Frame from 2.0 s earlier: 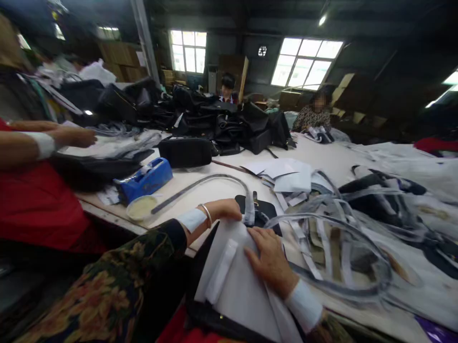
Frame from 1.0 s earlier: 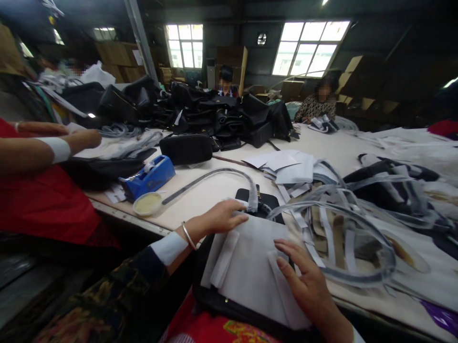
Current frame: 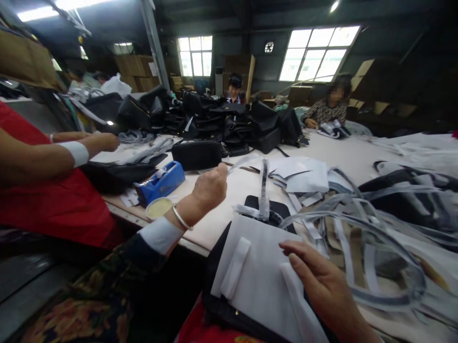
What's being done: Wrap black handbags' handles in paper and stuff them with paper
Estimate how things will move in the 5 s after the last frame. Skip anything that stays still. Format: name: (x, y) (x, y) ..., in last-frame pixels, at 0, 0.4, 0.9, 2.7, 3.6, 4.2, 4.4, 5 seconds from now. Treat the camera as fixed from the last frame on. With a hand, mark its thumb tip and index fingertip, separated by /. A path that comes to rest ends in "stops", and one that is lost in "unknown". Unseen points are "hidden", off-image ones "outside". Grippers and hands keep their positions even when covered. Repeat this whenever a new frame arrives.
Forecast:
black bag strap in translucent wrapping: (252, 158) (313, 240) (329, 263) (297, 265) (277, 224) (264, 224) (262, 226) (265, 232)
left hand: (221, 179)/(223, 174) (284, 283)/(274, 256) (302, 274)/(303, 295) (254, 171)/(286, 198) (267, 247)/(267, 252) (266, 248)/(259, 241) (262, 247)/(253, 242) (263, 257)/(264, 266)
right hand: (291, 260)/(282, 248) (287, 240)/(287, 249) (307, 221)/(301, 218) (258, 298)/(259, 318) (274, 244)/(273, 255) (271, 253)/(267, 259) (272, 253)/(267, 262) (268, 258)/(267, 264)

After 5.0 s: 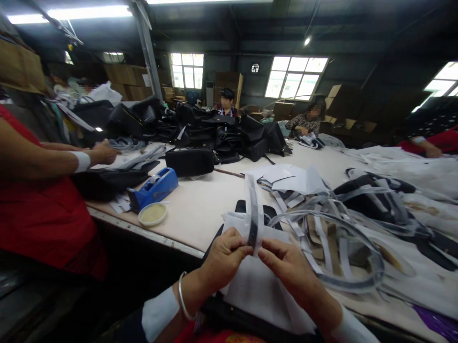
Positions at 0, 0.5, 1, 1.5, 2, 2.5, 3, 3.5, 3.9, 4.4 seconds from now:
black bag strap in translucent wrapping: (253, 217) (253, 211) (248, 222) (260, 222) (245, 220) (257, 226) (255, 233) (244, 231) (248, 237) (247, 243)
left hand: (253, 248)/(255, 256) (251, 243)/(242, 251) (252, 261)/(248, 269) (254, 259)/(258, 265) (247, 250)/(241, 257) (252, 266)/(253, 269) (252, 258)/(254, 264) (247, 242)/(238, 248) (247, 257)/(246, 258) (236, 256)/(227, 253)
right hand: (257, 247)/(257, 254) (255, 257)/(253, 268) (249, 256)/(255, 268) (250, 252)/(245, 255) (252, 261)/(247, 268) (247, 251)/(246, 256) (251, 257)/(251, 265) (250, 256)/(245, 263) (248, 232)/(255, 243) (251, 238)/(255, 250)

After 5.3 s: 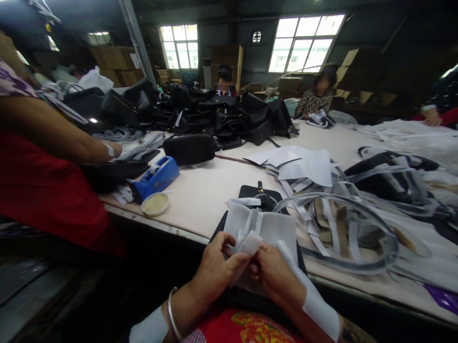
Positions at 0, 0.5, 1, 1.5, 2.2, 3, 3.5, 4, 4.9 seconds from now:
brown cardboard strip: hidden hidden hidden hidden hidden (288, 286) (281, 271) (280, 264) (305, 282)
small white paper strip: hidden hidden hidden hidden hidden hidden hidden (289, 223) (294, 232)
left hand: (242, 255)/(237, 247) (249, 251)/(248, 259) (247, 245)/(248, 258) (253, 252)/(251, 258) (248, 251)/(248, 255) (243, 249)/(246, 258) stops

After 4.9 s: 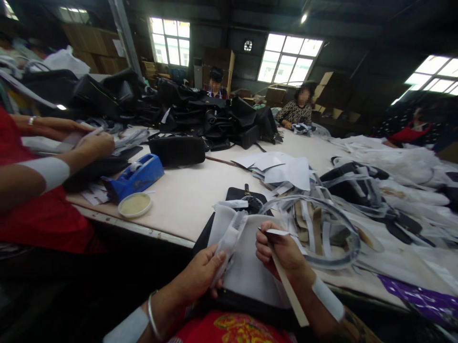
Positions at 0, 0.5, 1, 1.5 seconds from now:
brown cardboard strip: (286, 280) (263, 303) (271, 319) hidden
small white paper strip: (278, 232) (251, 258) (238, 273) (234, 266)
right hand: (264, 229)/(265, 229) (245, 254)/(242, 238) (237, 277)/(237, 284) (228, 261)/(230, 270)

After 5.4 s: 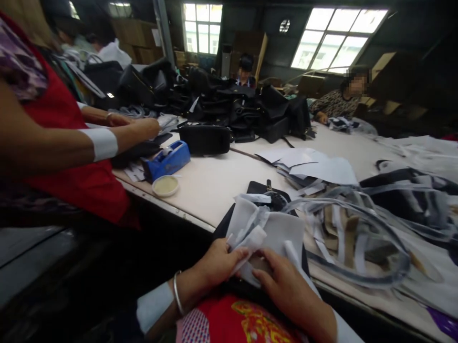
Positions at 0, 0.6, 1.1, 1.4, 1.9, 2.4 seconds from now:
black bag strap in translucent wrapping: (245, 246) (238, 241) (238, 246) (239, 250) (240, 253) (243, 254)
small white paper strip: (243, 257) (238, 244) (238, 249) (239, 249) hidden hidden
left hand: (251, 248)/(248, 255) (247, 244)/(248, 252) (249, 259)/(252, 261) (250, 268)/(253, 262) (252, 264)/(255, 266) (251, 265)/(255, 266)

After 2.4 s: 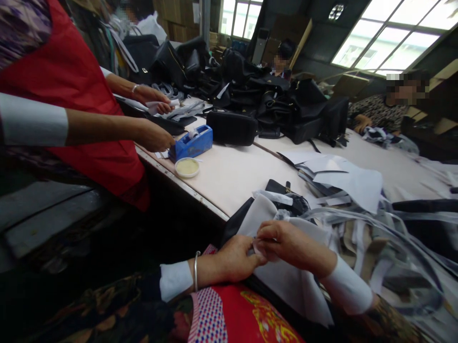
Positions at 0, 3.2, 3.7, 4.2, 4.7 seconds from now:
black bag strap in translucent wrapping: (258, 248) hidden hidden (269, 237) (264, 242)
right hand: (257, 243)/(264, 254) (433, 257)/(430, 259) (422, 281)/(428, 290) (365, 276)/(362, 276) (268, 249)/(267, 261)

